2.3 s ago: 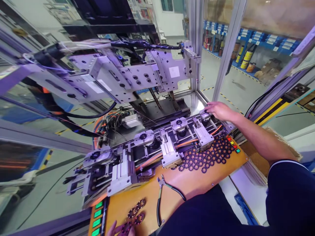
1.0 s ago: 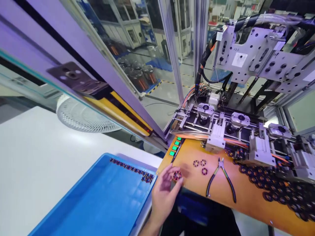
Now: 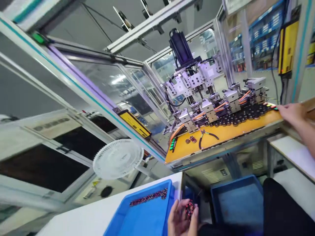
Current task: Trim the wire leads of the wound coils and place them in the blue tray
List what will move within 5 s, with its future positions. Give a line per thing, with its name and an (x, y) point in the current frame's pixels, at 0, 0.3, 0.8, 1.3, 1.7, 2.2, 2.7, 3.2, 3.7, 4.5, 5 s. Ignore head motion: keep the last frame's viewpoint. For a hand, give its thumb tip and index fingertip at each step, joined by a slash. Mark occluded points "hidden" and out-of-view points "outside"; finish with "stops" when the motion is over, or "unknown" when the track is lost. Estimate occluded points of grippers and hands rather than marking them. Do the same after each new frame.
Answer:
red wire-wound coil: (193, 172) (208, 191) (216, 203) (226, 200) (231, 202) (234, 206) (235, 207) (248, 219) (244, 216) (241, 218) (240, 222)
right hand: (276, 104)/(278, 111) (236, 148)/(232, 141) outside (232, 200)/(238, 204) (238, 198)/(243, 204) (233, 201)/(243, 207) (239, 207)/(248, 208) (236, 213)/(240, 212) (243, 209)/(248, 210) (246, 214)/(253, 223) (252, 216)/(245, 212)

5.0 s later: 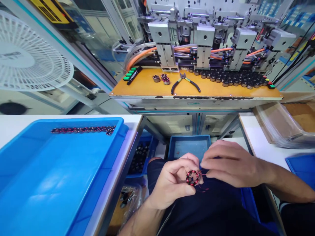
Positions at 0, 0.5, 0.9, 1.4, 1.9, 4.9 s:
red wire-wound coil: (193, 178) (193, 178) (191, 171) (193, 162) (191, 174) (184, 173)
left hand: (195, 196)/(197, 173) (193, 196)/(198, 174) (198, 184)/(195, 165) (190, 170)/(192, 158) (169, 193)/(180, 170) (190, 202)/(183, 177)
right hand: (209, 174)/(203, 170) (201, 183)/(201, 178) (199, 167)/(198, 170) (203, 161)/(200, 168) (204, 170)/(200, 177) (197, 174)/(194, 175)

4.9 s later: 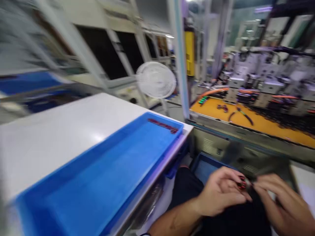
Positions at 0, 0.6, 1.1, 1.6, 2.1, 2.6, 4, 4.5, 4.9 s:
red wire-wound coil: (242, 185) (246, 179) (243, 174) (246, 178) (247, 176) (246, 178) (227, 171) (217, 165) (223, 166)
green and black wire cutters: (240, 114) (240, 114) (240, 114) (240, 114) (240, 114) (240, 114) (235, 113) (242, 119) (256, 174)
left hand: (248, 212)/(239, 188) (247, 187)/(245, 176) (243, 182)/(237, 169) (242, 180)/(240, 172) (249, 192)/(250, 172) (245, 187)/(250, 174) (224, 177)/(231, 173) (215, 171)/(220, 167) (220, 172)/(226, 168)
right hand: (257, 191)/(253, 191) (262, 181)/(261, 186) (252, 175)/(253, 184) (250, 186)/(240, 181) (251, 185)/(250, 181) (254, 183)/(251, 184) (232, 116)/(239, 111) (246, 129)/(246, 122) (256, 185)/(250, 168)

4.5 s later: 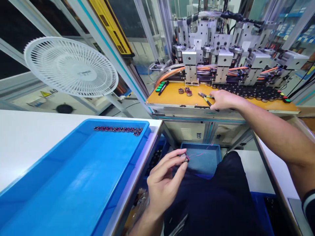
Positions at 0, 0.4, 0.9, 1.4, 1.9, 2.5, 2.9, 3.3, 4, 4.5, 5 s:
red wire-wound coil: (185, 158) (190, 157) (200, 155) (197, 157) (198, 157) (201, 161) (201, 162) (200, 163) (199, 163) (186, 160) (172, 168)
green and black wire cutters: (208, 100) (226, 148) (220, 176) (217, 173) (218, 173) (228, 173) (227, 180) (223, 180) (220, 180) (218, 168) (212, 100)
left hand: (185, 165)/(187, 159) (190, 164)/(193, 159) (198, 163)/(203, 157) (197, 163)/(200, 158) (198, 164)/(201, 159) (198, 166)/(201, 156) (197, 168)/(202, 159) (193, 171)/(195, 161) (192, 171)/(193, 161) (186, 165)/(183, 158) (171, 170)/(174, 163)
right hand: (212, 109)/(211, 101) (227, 158)/(220, 146) (227, 199)/(213, 167) (223, 193)/(210, 164) (220, 187)/(208, 172) (233, 194)/(224, 164) (239, 207)/(226, 172) (235, 206)/(216, 174) (225, 201)/(211, 192) (223, 184)/(213, 174) (216, 110)/(212, 95)

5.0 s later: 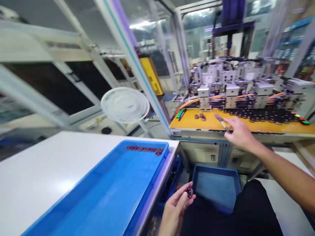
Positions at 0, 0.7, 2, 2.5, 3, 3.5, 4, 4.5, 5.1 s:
red wire-wound coil: (189, 192) (141, 163) hidden hidden hidden hidden hidden hidden hidden
copper wire-wound coil: (196, 117) (196, 117) (195, 116) (195, 131) (196, 155) (217, 187) (217, 188) (219, 189) (222, 193)
green and black wire cutters: (224, 125) (218, 117) (216, 117) (216, 117) (219, 118) stops
left hand: (189, 193)/(190, 186) (145, 156)/(145, 154) (197, 112)/(194, 110) (190, 115)/(185, 112) (202, 159)/(190, 144) (217, 194)/(212, 171) (220, 195)/(209, 172) (221, 197)/(212, 175) (224, 198)/(223, 185)
right hand: (228, 133)/(223, 120) (218, 120)/(219, 117) (215, 120)/(218, 118) (215, 120)/(217, 117) (216, 137)/(213, 128) (238, 188)/(229, 186) (239, 231)/(238, 235) (228, 189)/(233, 194) (233, 191)/(233, 195)

